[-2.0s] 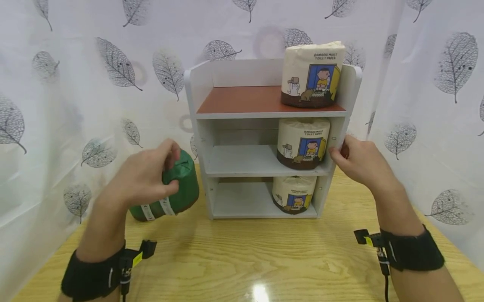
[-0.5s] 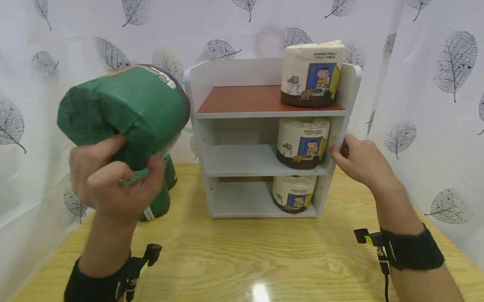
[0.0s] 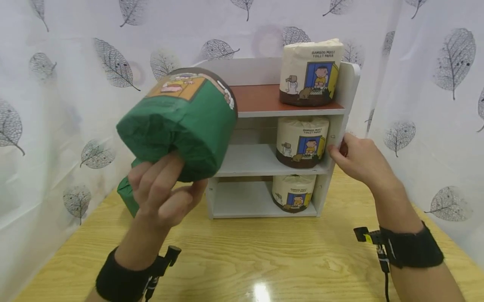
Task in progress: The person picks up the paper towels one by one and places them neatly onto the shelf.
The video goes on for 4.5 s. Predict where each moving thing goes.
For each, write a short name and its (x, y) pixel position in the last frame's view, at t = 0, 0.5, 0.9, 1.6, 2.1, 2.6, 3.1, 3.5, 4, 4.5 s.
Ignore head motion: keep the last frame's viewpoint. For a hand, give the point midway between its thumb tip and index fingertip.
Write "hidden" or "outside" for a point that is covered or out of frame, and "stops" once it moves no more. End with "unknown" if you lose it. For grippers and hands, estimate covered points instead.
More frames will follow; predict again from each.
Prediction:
green wrapped paper roll: (180, 123) (203, 70) (226, 40) (238, 69) (239, 75) (240, 77) (237, 76) (234, 73) (236, 75) (237, 76)
left hand: (190, 184) (214, 131) (226, 83) (247, 39) (248, 34) (239, 58) (235, 58) (233, 56) (239, 49) (242, 51)

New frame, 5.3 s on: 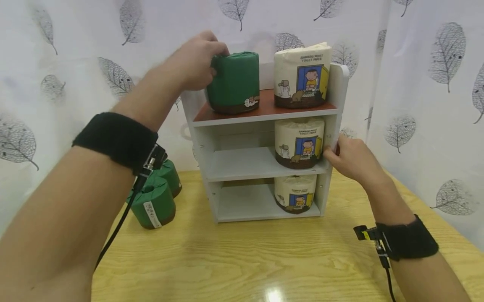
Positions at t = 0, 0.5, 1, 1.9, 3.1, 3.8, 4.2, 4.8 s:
left hand: (219, 62) (237, 59) (236, 62) (224, 63) (212, 61) (207, 63) (196, 55) (149, 130)

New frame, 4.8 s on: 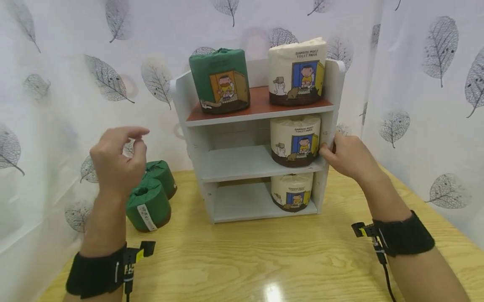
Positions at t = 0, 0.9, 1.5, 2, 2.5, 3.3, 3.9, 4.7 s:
green wrapped paper roll: (148, 206) (148, 206) (149, 205) (149, 206) (150, 211) (172, 212) (191, 198) (219, 164)
left hand: (141, 132) (155, 187) (157, 192) (156, 194) (163, 199) (180, 202) (183, 199) (232, 167)

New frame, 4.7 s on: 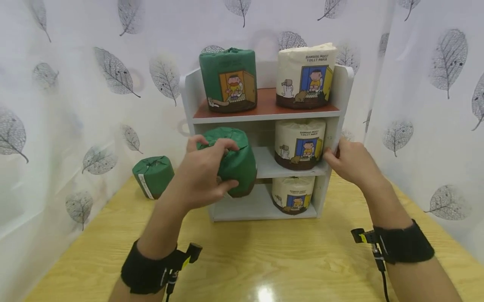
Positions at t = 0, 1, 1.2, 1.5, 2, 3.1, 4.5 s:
green wrapped paper roll: (228, 162) (235, 150) stops
left hand: (236, 166) (235, 142) (237, 144) (243, 148) (244, 150) (242, 148) (238, 148)

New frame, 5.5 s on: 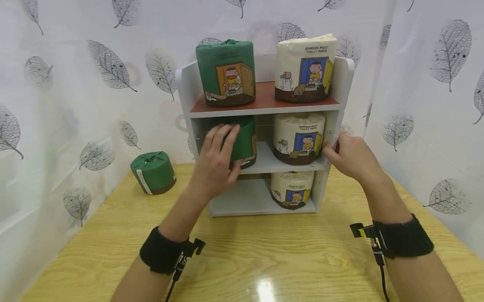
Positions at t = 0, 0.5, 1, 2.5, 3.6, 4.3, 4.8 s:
left hand: (238, 143) (241, 144) (238, 144) (241, 145) (214, 134) (162, 140) (168, 164)

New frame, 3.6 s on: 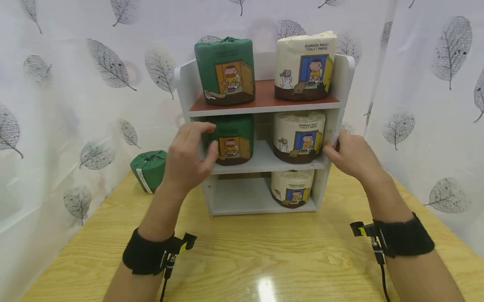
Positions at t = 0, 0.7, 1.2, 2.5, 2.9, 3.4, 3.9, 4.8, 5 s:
green wrapped paper roll: (152, 171) (152, 171) (153, 171) (162, 155) (151, 136) (148, 134) (171, 151) (262, 207) (263, 214)
left hand: (214, 133) (161, 139) (168, 163) (166, 141) (160, 123) (153, 120) (172, 140) (274, 207) (274, 214)

